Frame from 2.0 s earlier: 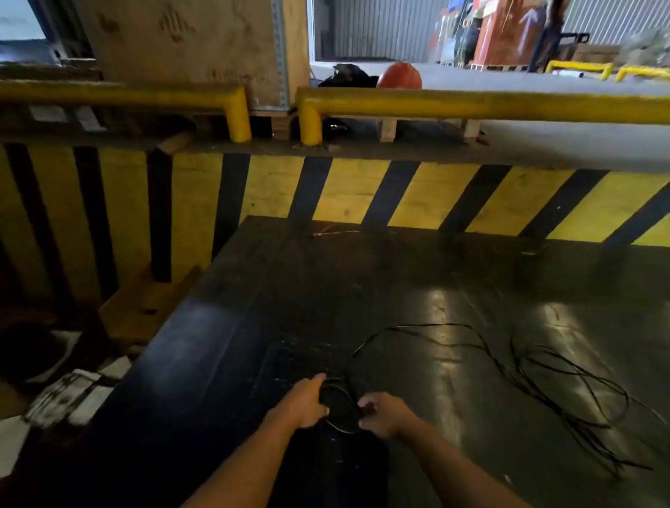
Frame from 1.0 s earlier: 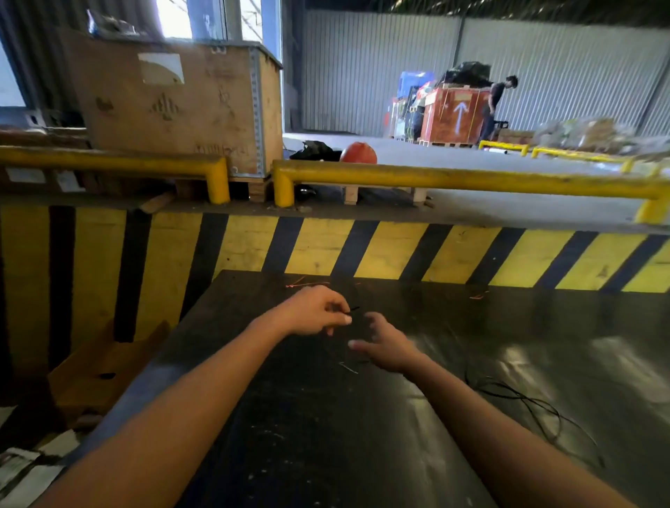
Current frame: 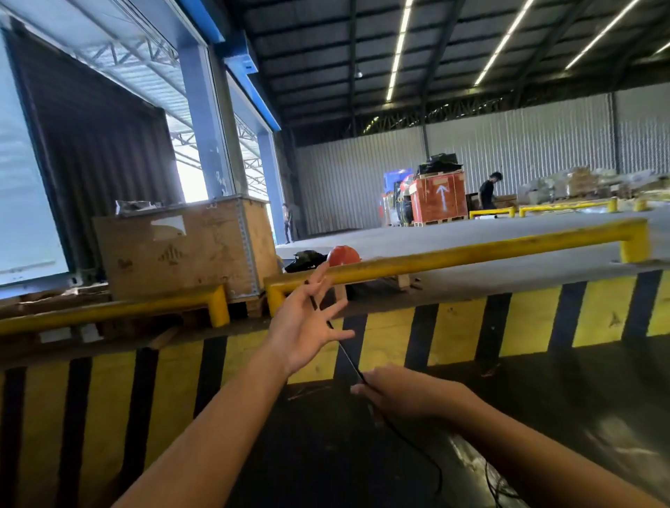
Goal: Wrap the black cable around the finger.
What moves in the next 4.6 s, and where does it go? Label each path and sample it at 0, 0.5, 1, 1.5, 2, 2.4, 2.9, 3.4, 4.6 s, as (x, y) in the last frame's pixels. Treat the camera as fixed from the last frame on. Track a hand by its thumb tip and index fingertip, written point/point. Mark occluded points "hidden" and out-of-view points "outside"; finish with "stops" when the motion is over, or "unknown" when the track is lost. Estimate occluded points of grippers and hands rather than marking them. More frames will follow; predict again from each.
black cable: (403, 435) (488, 416) (358, 350) (375, 386) (347, 357) (371, 380) (360, 351) (346, 373) (388, 383)
left hand: (320, 285)/(332, 263) (338, 349)/(345, 347) (356, 281)/(368, 271) (401, 343)/(424, 347) (359, 290)/(361, 277) (390, 336)/(422, 343) (353, 307)/(383, 298) (361, 334)/(372, 327) (397, 329)/(429, 330)
right hand: (347, 388)/(362, 405) (400, 282)/(405, 293) (355, 412)/(354, 419) (403, 299)/(414, 307) (394, 391)/(397, 401) (414, 317)/(415, 332) (381, 370)/(380, 387) (403, 333)/(416, 338) (401, 307)/(412, 318)

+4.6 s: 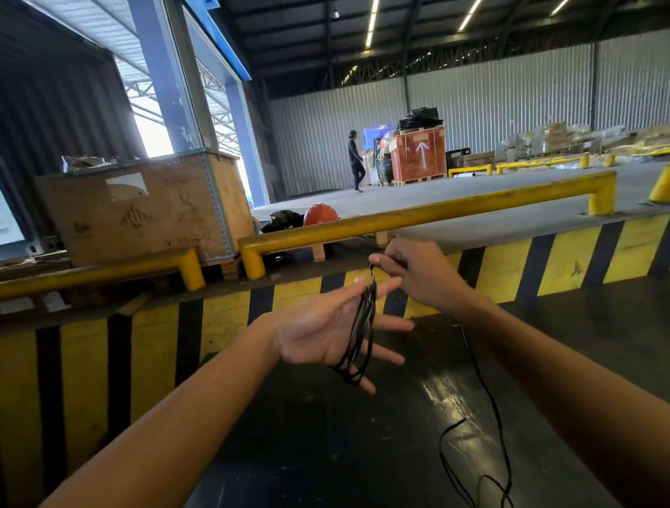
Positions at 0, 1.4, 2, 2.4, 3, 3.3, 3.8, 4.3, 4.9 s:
black cable: (359, 335) (291, 277) (351, 255) (320, 313) (341, 264) (317, 339) (342, 331) (283, 417) outside
left hand: (367, 280)/(401, 280) (292, 234)/(294, 227) (335, 213)/(367, 203) (332, 274)/(338, 267) (321, 221)/(348, 211) (342, 304)/(353, 304) (321, 285)/(364, 274) (289, 342)/(336, 384) (309, 423)/(286, 505)
right hand: (374, 259)/(385, 270) (386, 283)/(392, 293) (356, 331)/(361, 349) (394, 275)/(402, 284) (353, 359)/(360, 375) (367, 332)/(374, 343) (358, 388)/(352, 406) (301, 421)/(304, 436) (316, 466)/(303, 463)

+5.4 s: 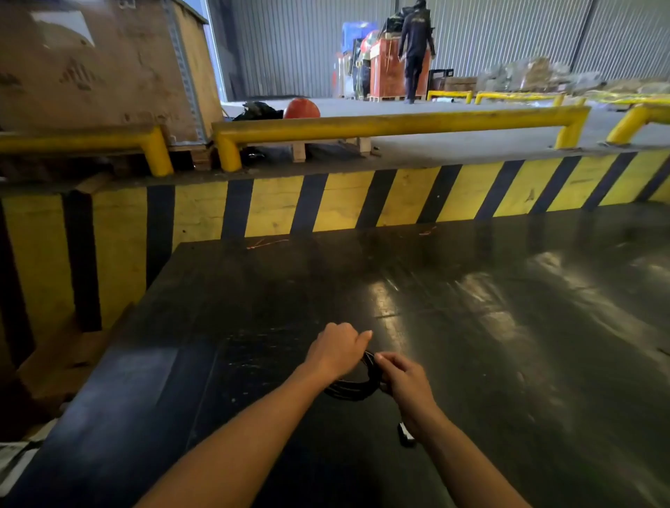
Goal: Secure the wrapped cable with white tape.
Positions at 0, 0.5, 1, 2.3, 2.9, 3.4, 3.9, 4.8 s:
black cable: (354, 379) (321, 420) (320, 375) (315, 230) (332, 241) (329, 229) (324, 234) (327, 244)
black and white tape strip: (405, 433) (411, 432) (365, 313) (323, 167) (357, 156) (340, 164) (322, 159) (318, 174)
left hand: (370, 331)/(355, 360) (338, 381)/(340, 356) (342, 338)/(349, 329) (332, 174)/(340, 192) (343, 185)/(345, 206) (332, 167)/(338, 153) (342, 173)/(353, 183) (331, 177)/(339, 197)
right hand: (374, 356)/(367, 361) (406, 452)/(400, 433) (367, 303)/(362, 294) (336, 191)/(328, 179) (390, 153)/(375, 171) (359, 166)/(355, 167) (348, 167)/(340, 172) (332, 194)/(328, 191)

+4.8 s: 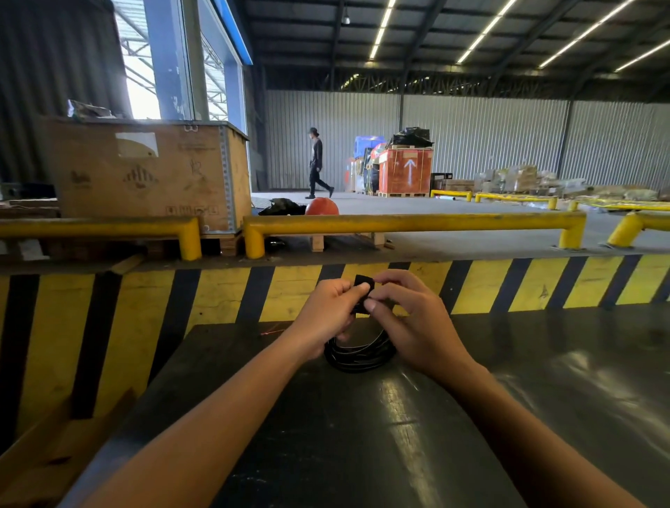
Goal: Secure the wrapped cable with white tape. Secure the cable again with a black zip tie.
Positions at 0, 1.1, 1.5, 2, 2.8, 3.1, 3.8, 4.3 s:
black cable: (360, 348) (368, 385) (392, 386) (362, 475) (369, 467) (371, 457) (368, 436) (367, 405)
black and white tape strip: (363, 290) (379, 346) (422, 367) hidden hidden hidden hidden hidden
black and white tape strip: hidden hidden hidden outside (394, 413) (394, 408) (385, 396) (384, 399)
left hand: (365, 284)/(371, 301) (380, 306)/(379, 348) (385, 397)/(385, 373) (367, 452)/(361, 435) (380, 420)/(387, 427) (381, 411)/(389, 417) (379, 399)/(393, 399) (382, 397)/(386, 401)
right hand: (368, 302)/(364, 298) (388, 338)/(380, 344) (422, 363)/(412, 366) outside (399, 396)/(394, 395) (395, 388)/(392, 384) (384, 378)/(387, 374) (389, 384)/(386, 390)

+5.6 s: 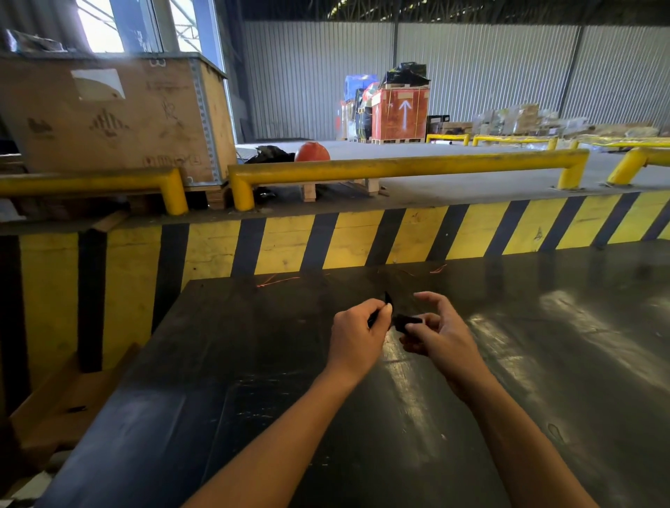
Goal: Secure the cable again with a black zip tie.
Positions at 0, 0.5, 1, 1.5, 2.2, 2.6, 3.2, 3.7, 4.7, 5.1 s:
black cable: (379, 319) (377, 346) (369, 344) (394, 324) (373, 308) (392, 315) (399, 318) (400, 323) (401, 328) (406, 337)
black and white tape strip: (403, 322) (406, 310) (395, 319) (406, 317) (408, 335) (400, 315) (414, 316) (410, 322) (410, 318) (408, 303)
left hand: (387, 304)/(391, 316) (384, 292)/(388, 303) (387, 278)/(383, 295) (385, 327)/(382, 319) (365, 300)/(359, 287) (386, 310)/(381, 295) (394, 316)/(383, 280) (389, 320)/(387, 286) (392, 320)/(394, 289) (395, 329)/(400, 297)
right hand: (408, 322)/(410, 297) (401, 316)/(394, 317) (389, 323)/(398, 332) (415, 305)/(418, 313) (396, 311)/(391, 308) (390, 310)/(383, 303) (403, 310)/(405, 306) (400, 316)/(394, 305) (412, 323)/(408, 315) (415, 303)/(412, 295)

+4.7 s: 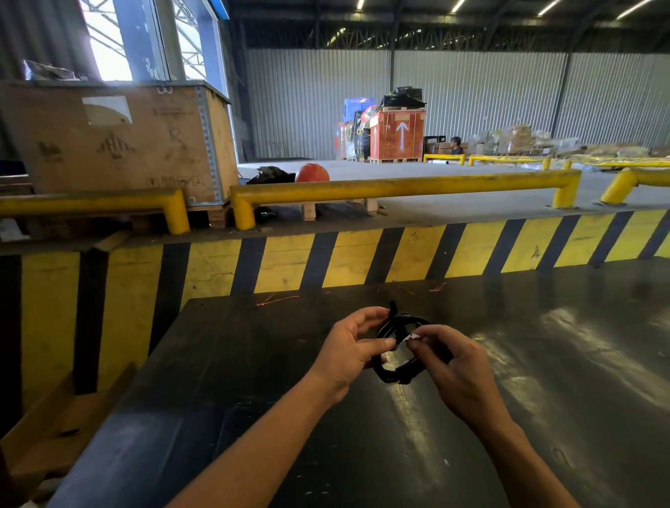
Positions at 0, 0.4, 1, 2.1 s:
black cable: (401, 350) (406, 359) (402, 370) (370, 453)
black and white tape strip: (409, 339) (407, 325) (408, 336) (399, 453)
left hand: (391, 342)/(393, 310) (394, 350)/(400, 319) (396, 360)/(395, 322) (360, 461)/(355, 442)
right hand: (411, 345)/(408, 336) (414, 325)/(411, 317) (411, 332)/(419, 323) (389, 459)/(402, 443)

